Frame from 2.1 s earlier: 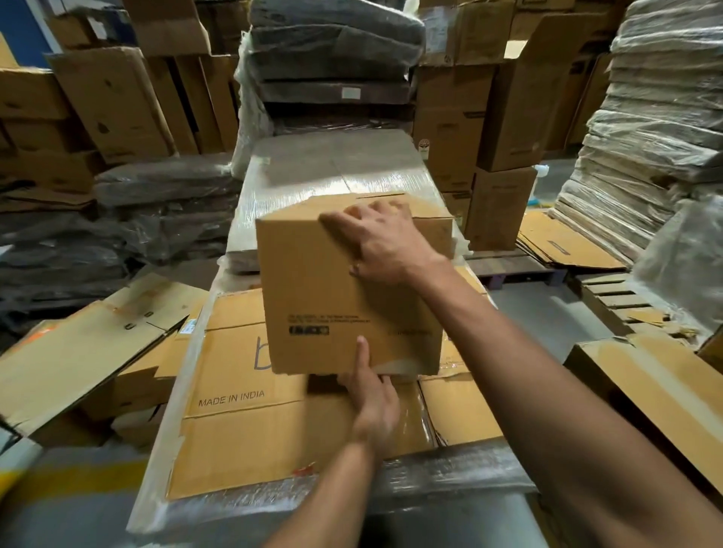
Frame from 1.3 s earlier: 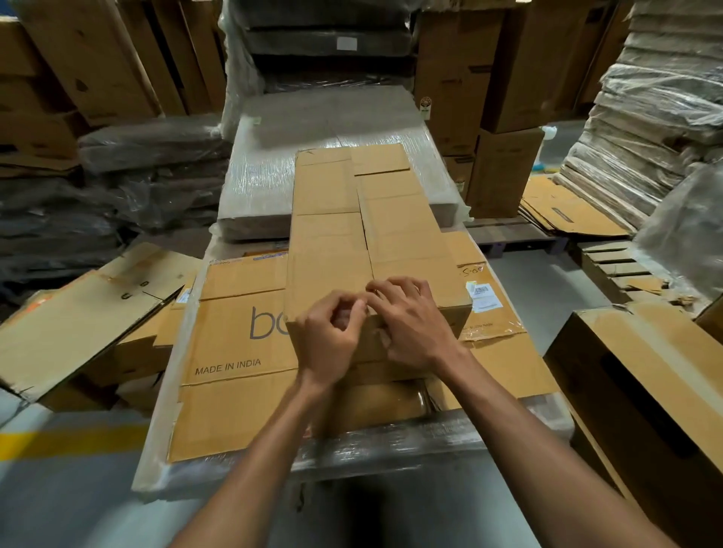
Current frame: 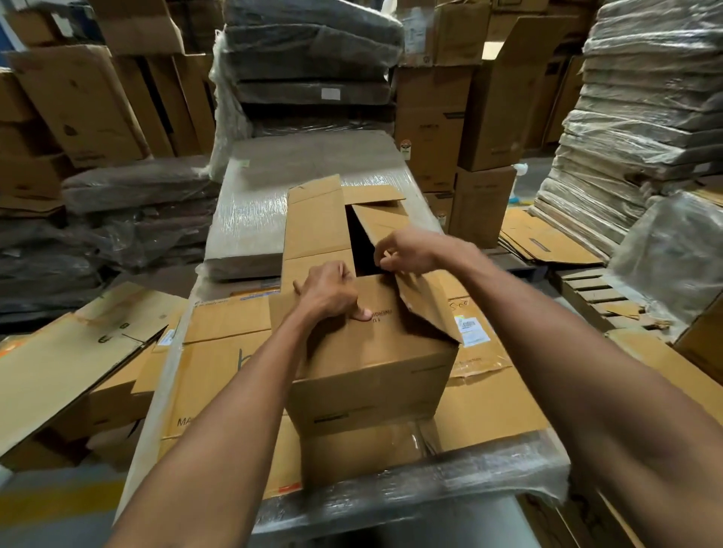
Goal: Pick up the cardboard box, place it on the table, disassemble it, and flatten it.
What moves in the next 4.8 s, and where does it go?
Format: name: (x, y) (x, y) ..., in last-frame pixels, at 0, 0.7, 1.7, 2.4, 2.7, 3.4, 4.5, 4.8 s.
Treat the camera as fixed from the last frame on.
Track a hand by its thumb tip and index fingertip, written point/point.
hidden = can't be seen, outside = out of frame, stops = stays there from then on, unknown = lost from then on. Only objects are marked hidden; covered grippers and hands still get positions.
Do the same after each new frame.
brown Crompton ceiling fan cardboard box: (361, 311) (367, 318) (372, 306) (345, 316) (366, 326) (360, 306) (387, 322) (379, 326)
left hand: (368, 309)/(350, 287) (421, 421)/(399, 364) (388, 362)/(361, 308) (296, 348)/(260, 325) (286, 357)/(280, 329) (290, 343)/(284, 322) (343, 358)/(323, 342) (276, 322)/(248, 285)
right hand: (378, 261)/(374, 262) (361, 311)/(360, 298) (384, 367)/(372, 333) (379, 372)/(372, 335) (369, 354)/(368, 331) (299, 302)/(300, 302) (366, 365)/(371, 354) (364, 367)/(372, 357)

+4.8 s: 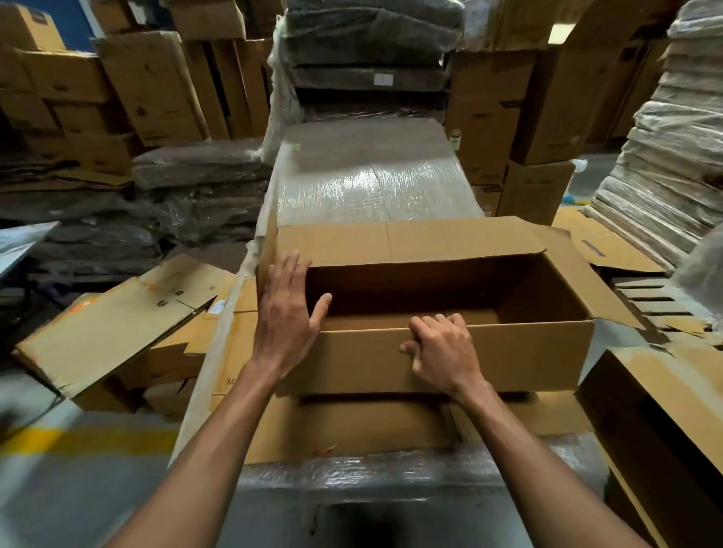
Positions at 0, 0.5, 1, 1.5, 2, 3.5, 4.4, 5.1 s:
brown Crompton ceiling fan cardboard box: (424, 307) (425, 314) (430, 325) (432, 318) (428, 325) (410, 313) (397, 291) (395, 305)
left hand: (326, 294)/(304, 257) (287, 317)/(253, 281) (272, 325)/(261, 294) (274, 343)/(257, 303) (266, 346)/(249, 307) unknown
right hand: (405, 346)/(414, 337) (404, 350)/(416, 345) (372, 311)/(377, 297) (361, 231)/(387, 201) (381, 247)/(378, 220) (602, 332)/(578, 333) (533, 349)/(552, 330) (534, 288)/(553, 276)

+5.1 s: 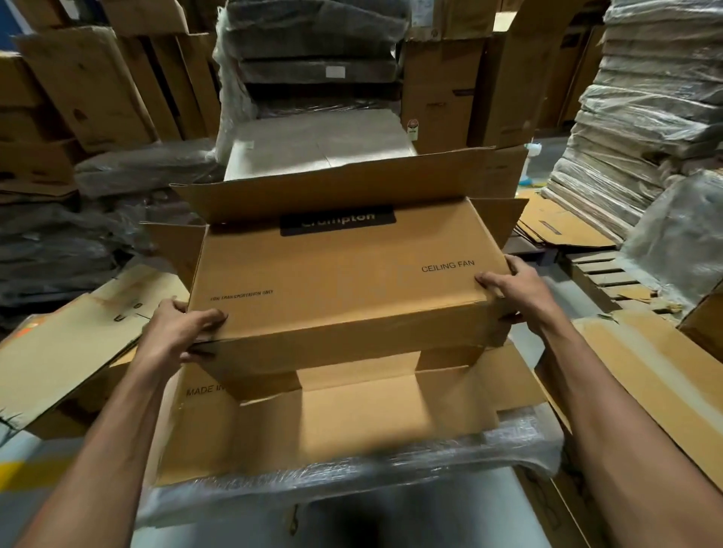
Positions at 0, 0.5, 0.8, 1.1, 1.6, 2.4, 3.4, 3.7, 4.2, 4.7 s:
brown Crompton ceiling fan cardboard box: (345, 299) (349, 312) (351, 306) (348, 308) (347, 336) (351, 329) (347, 339) (348, 337) (351, 304) (346, 302)
left hand: (227, 309)/(198, 307) (230, 353)/(216, 343) (250, 359)/(220, 350) (230, 301)/(200, 308) (240, 291)/(190, 301) (283, 330)/(205, 300) (284, 354)/(200, 324) (283, 348)/(203, 317) (279, 312)/(209, 283) (281, 306)/(214, 276)
right hand: (477, 271)/(496, 258) (492, 326)/(491, 316) (477, 318)/(485, 311) (479, 279)/(495, 273) (460, 279)/(490, 258) (348, 293)/(348, 273) (337, 225)/(332, 212) (346, 227)/(330, 207) (377, 283)/(368, 277) (392, 284)/(398, 292)

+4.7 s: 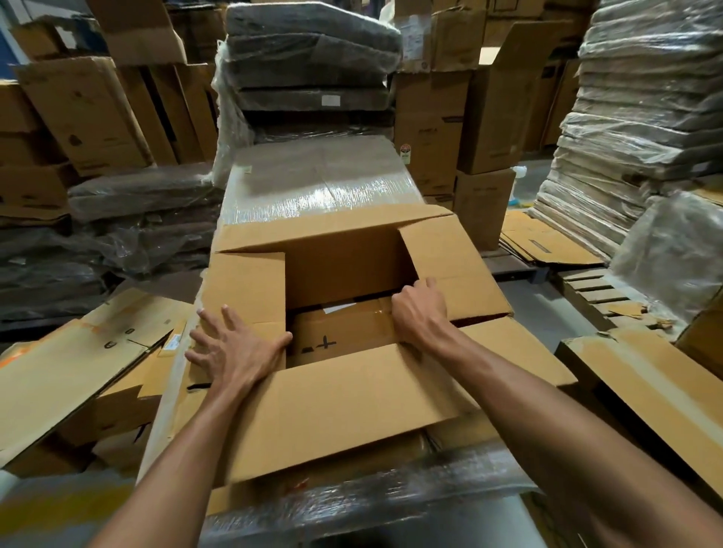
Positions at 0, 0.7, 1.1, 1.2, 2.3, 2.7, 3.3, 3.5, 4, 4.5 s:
brown Crompton ceiling fan cardboard box: (356, 328) (352, 327) (380, 326) (389, 330) (366, 335) (383, 353) (385, 326) (377, 276) (389, 290) (397, 364)
left hand: (291, 332)/(222, 303) (294, 321)/(229, 299) (272, 261)/(276, 292) (269, 257)/(280, 287) (294, 250)/(307, 226) (328, 237)/(355, 243) (342, 344)/(349, 358) (329, 276)/(337, 296) (287, 214)/(292, 219) (238, 337)/(267, 336)
right hand: (403, 308)/(408, 316) (466, 307)/(479, 275) (464, 292)/(478, 278) (461, 310)/(469, 297) (412, 216)/(404, 223) (375, 228)/(366, 237) (409, 158)/(403, 168) (435, 219)/(428, 232) (481, 357)/(450, 355) (463, 395)/(467, 402)

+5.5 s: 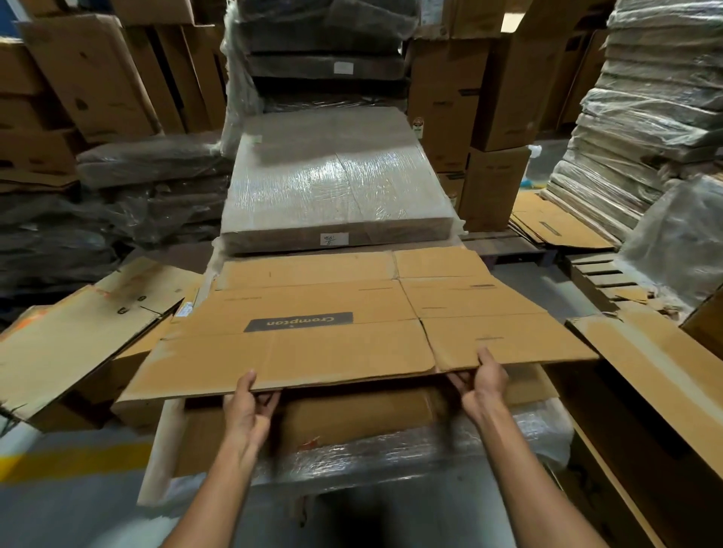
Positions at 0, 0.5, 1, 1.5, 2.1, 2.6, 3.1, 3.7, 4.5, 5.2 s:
brown Crompton ceiling fan cardboard box: (356, 319) (342, 333) (342, 339) (337, 348) (316, 308) stops
brown Crompton cardboard box with pale tape mark: (650, 407) (650, 407) (650, 407) (650, 407) (650, 407) (650, 407) (659, 414) (647, 403) (659, 274) (385, 270)
left hand: (259, 373)/(258, 377) (261, 418)/(262, 419) (270, 437)/(276, 441) (332, 410)/(340, 424) (670, 468)/(684, 485) outside outside outside/(691, 465) outside/(691, 335) (365, 339)/(329, 335)
right hand: (473, 346)/(468, 347) (463, 391)/(462, 386) (458, 398)/(460, 395) (483, 417)/(477, 414) outside outside outside outside outside (515, 319)/(524, 320)

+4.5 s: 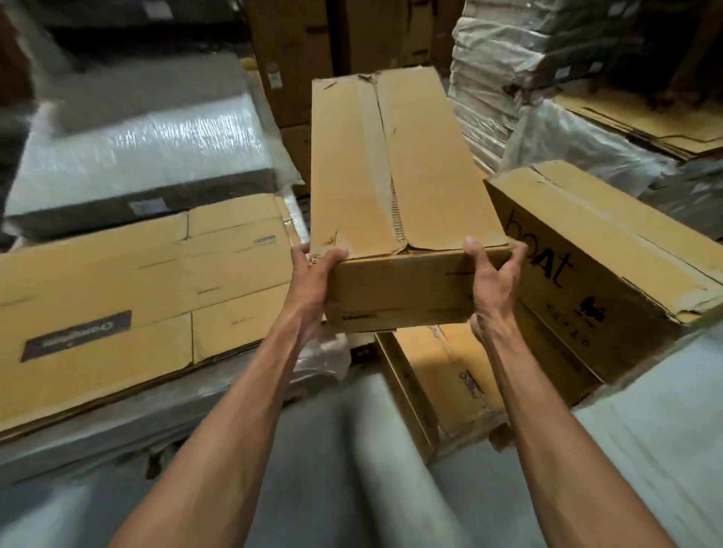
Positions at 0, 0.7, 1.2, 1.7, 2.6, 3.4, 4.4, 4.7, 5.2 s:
brown Crompton cardboard box with pale tape mark: (401, 198) (145, 231) (145, 263) (148, 255) (148, 229) (134, 236) (140, 252) (151, 256) (164, 263)
left hand: (342, 248)/(320, 246) outside outside (88, 298)/(69, 261) (19, 171)/outside (41, 302)/(28, 316) outside/(1, 323) (27, 268)/(32, 249) (61, 270)/(65, 245)
right hand: (468, 237)/(494, 244) (107, 256)/(165, 256) (204, 362)/(198, 376) (160, 340)/(169, 360) (39, 272)/(94, 278) outside (29, 333)/(33, 304) (32, 278)/(46, 262) (42, 256)/(56, 240)

